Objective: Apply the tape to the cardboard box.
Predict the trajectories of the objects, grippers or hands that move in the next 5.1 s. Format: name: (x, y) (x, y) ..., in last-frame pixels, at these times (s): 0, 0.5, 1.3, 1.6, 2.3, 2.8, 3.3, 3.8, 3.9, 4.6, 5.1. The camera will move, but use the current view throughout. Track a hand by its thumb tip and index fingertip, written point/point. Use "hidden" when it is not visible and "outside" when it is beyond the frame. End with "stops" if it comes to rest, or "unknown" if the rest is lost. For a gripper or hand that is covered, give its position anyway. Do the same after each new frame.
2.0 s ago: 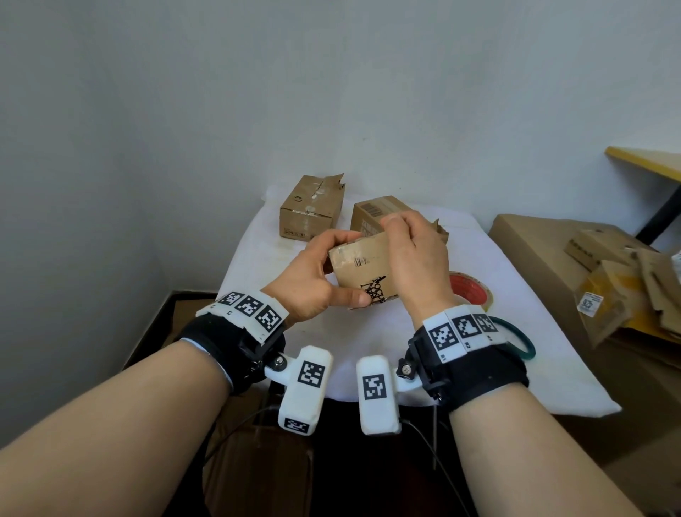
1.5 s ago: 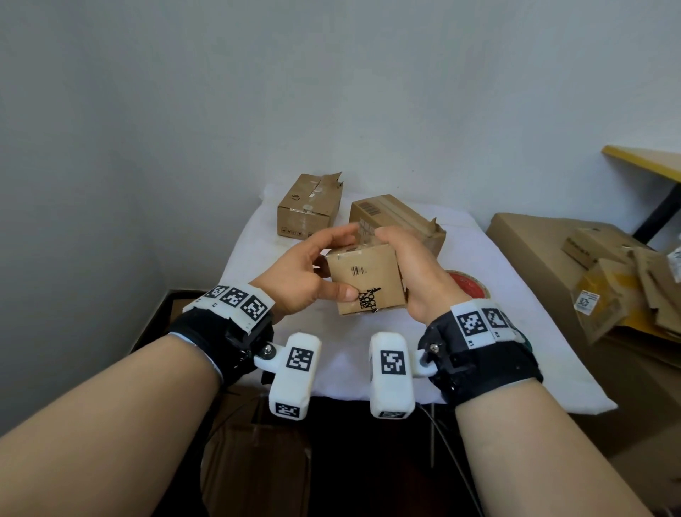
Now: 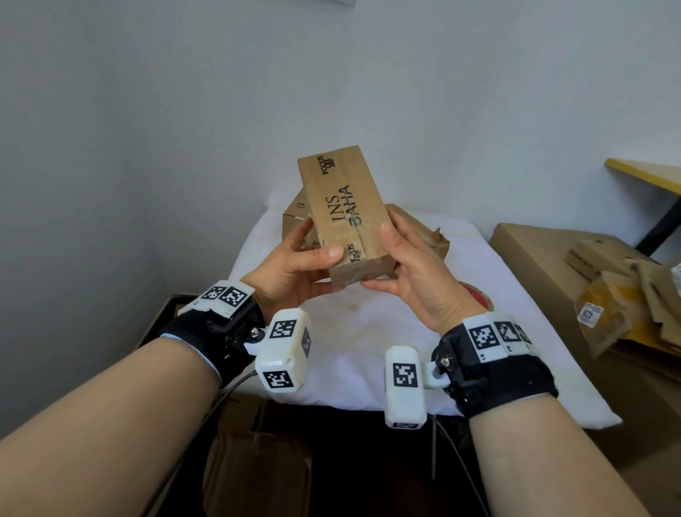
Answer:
small cardboard box with black INS BAHA lettering: (347, 215) (341, 216) (343, 226) (352, 232) (351, 212) (350, 209) (343, 212) (333, 208) (335, 212) (357, 264) (362, 267)
left hand: (346, 257)/(340, 220) (332, 242)/(343, 232) (324, 224)/(336, 225) (330, 224)/(342, 236) (362, 250)/(330, 202) (338, 229)/(331, 210) (344, 240)/(345, 228) (332, 235)/(344, 233) (331, 225)/(346, 224) (319, 219)/(347, 305) (329, 236)/(345, 312)
right hand: (378, 221)/(367, 206) (358, 251)/(373, 205) (355, 243)/(368, 204) (379, 209)/(370, 204) (364, 231)/(376, 205) (363, 237)/(376, 206) (357, 250)/(373, 205) (348, 258)/(369, 198) (355, 243)/(371, 194) (372, 228)/(366, 230) (398, 210)/(376, 243)

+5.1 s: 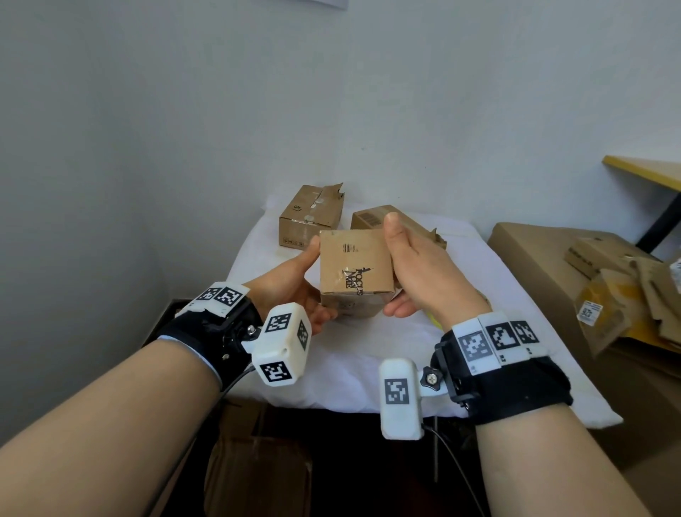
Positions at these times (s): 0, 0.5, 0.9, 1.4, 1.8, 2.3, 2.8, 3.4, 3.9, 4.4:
small cardboard box with black INS BAHA lettering: (356, 269) (360, 269) (356, 260) (353, 212) (355, 229) (352, 237) (360, 233) (342, 216) (490, 200) (504, 244)
left hand: (323, 237)/(341, 314) (314, 225)/(347, 297) (317, 227)/(348, 265) (347, 257)/(327, 223) (345, 282)/(348, 246) (354, 300)/(344, 240) (339, 284)/(324, 208) (347, 251)/(335, 223) (335, 236)/(328, 237) (328, 245)/(329, 247)
right hand: (390, 210)/(370, 244) (372, 225)/(366, 248) (371, 224)/(360, 221) (363, 234)/(391, 182) (354, 278)/(386, 200) (356, 299)/(373, 217) (354, 288)/(378, 216) (357, 265)/(384, 208) (521, 213)/(510, 229) (530, 246)/(514, 267)

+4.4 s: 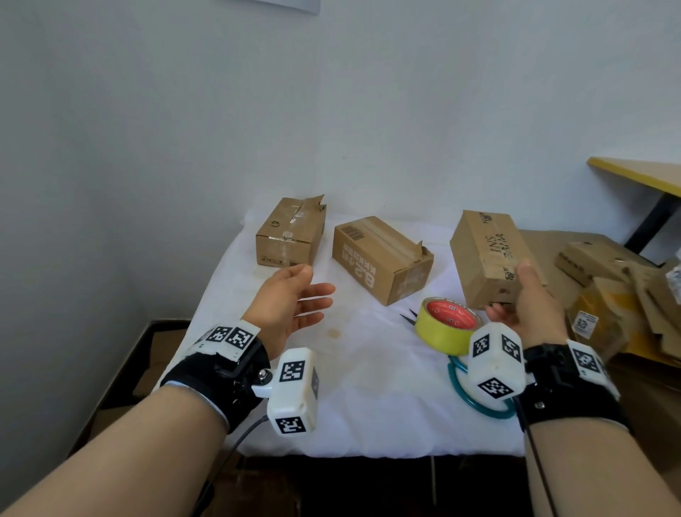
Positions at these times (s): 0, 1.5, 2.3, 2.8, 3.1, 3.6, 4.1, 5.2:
small cardboard box with black INS BAHA lettering: (494, 258) (459, 259) stops
cardboard box with white print and barcode: (382, 259) (372, 257) (358, 270) (348, 280) (343, 286) (334, 302) (322, 304) (324, 304)
left hand: (306, 266)/(308, 267) (288, 274)/(286, 268) (308, 282)/(304, 266) (312, 293)/(296, 263) (310, 314)/(299, 259) (311, 328)/(294, 262) (297, 317)/(298, 287) (297, 314)/(302, 288)
right hand: (521, 259)/(505, 280) (408, 263)/(407, 252) (397, 259)/(394, 247) (398, 281)/(383, 265) (383, 294)/(365, 293) (336, 310)/(321, 300) (317, 317)/(305, 297) (306, 302)/(303, 298)

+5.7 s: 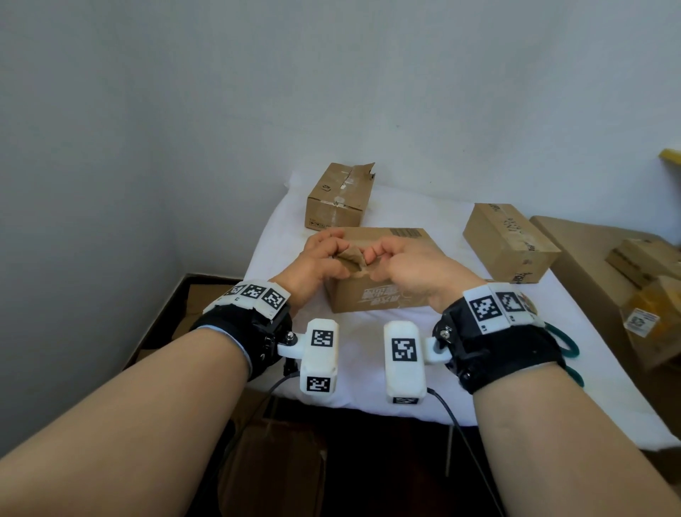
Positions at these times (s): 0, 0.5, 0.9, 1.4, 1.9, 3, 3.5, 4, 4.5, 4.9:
cardboard box with white print and barcode: (383, 269) (387, 267) (389, 266) (387, 266) (388, 267) (388, 267) (390, 265) (398, 267) (412, 270) (414, 270)
yellowish tape roll with red core: (515, 303) (515, 303) (515, 303) (515, 303) (515, 303) (515, 303) (515, 303) (515, 303) (515, 303) (535, 320)
left hand: (347, 275)/(358, 255) (353, 275)/(360, 258) (350, 274)/(356, 252) (348, 276)/(347, 265) (348, 270)/(350, 262) (353, 266)/(354, 247) (352, 261)/(359, 241) (352, 249)/(362, 231) (398, 249)/(418, 243) (402, 261)/(417, 249)
right hand: (374, 275)/(364, 263) (368, 273)/(365, 264) (365, 270)/(364, 260) (367, 272)/(361, 259) (368, 265)/(362, 259) (360, 255)/(363, 259) (397, 250)/(391, 241) (470, 272)/(464, 275) (483, 292)/(485, 300) (500, 322)/(510, 313)

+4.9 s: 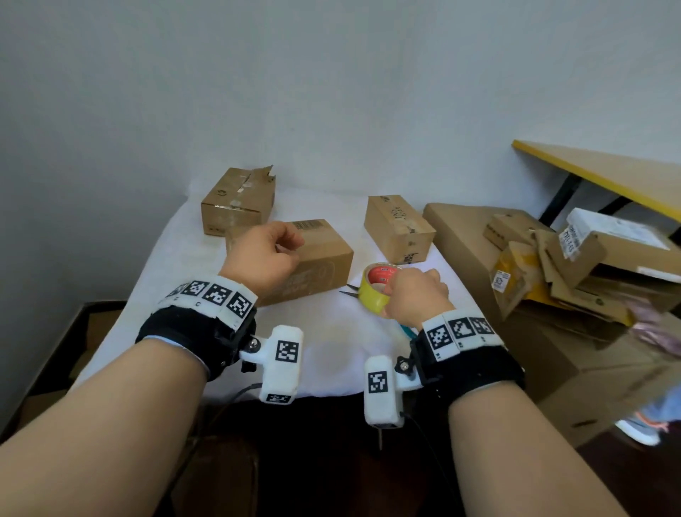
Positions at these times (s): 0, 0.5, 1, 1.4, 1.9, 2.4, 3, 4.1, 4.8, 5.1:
yellowish tape roll with red core: (382, 288) (386, 264) (331, 223) (319, 230) (510, 229) (504, 251) (481, 256) (330, 240) (326, 239) (325, 243)
left hand: (289, 255)/(301, 242) (275, 265)/(287, 238) (321, 243)/(303, 199) (326, 256)/(309, 196) (317, 253)/(306, 204) (321, 254)/(314, 211) (321, 255)/(317, 218) (327, 251)/(325, 204) (297, 214)/(300, 209) (304, 221)/(307, 211)
right hand: (386, 297)/(395, 289) (403, 272)/(395, 267) (345, 249)/(340, 241) (332, 242)/(329, 236) (464, 236)/(498, 222) (470, 253)/(479, 251) (455, 263)/(456, 254) (335, 262)/(335, 251) (330, 230)/(333, 250) (331, 238)/(331, 252)

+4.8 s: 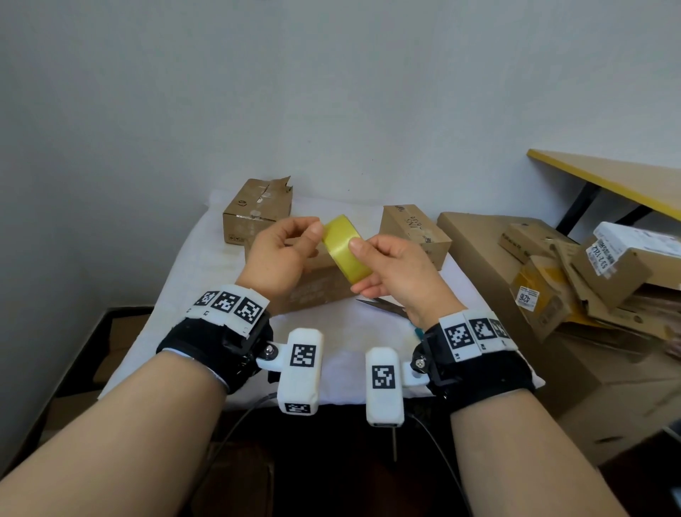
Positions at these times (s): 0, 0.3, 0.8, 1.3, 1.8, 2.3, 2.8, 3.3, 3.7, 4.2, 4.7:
yellowish tape roll with red core: (348, 248) (347, 253) (341, 249) (342, 246) (344, 242) (354, 244) (343, 247) (333, 250) stops
left hand: (318, 224)/(320, 219) (324, 231)/(327, 221) (329, 249)/(333, 228) (344, 261)/(323, 220) (327, 252)/(320, 221) (307, 232)/(306, 218) (329, 234)/(334, 252) (319, 236)/(324, 253) (315, 230)/(323, 245) (305, 226)/(318, 245) (335, 262)/(330, 252)
right hand: (350, 239)/(353, 259) (350, 247)/(350, 261) (353, 273)/(344, 264) (350, 264)/(348, 264) (350, 265)/(350, 262) (360, 255)/(356, 254) (347, 238)/(349, 250) (343, 252)/(339, 245) (342, 246)/(339, 254) (346, 252)/(334, 251) (334, 237)/(340, 257)

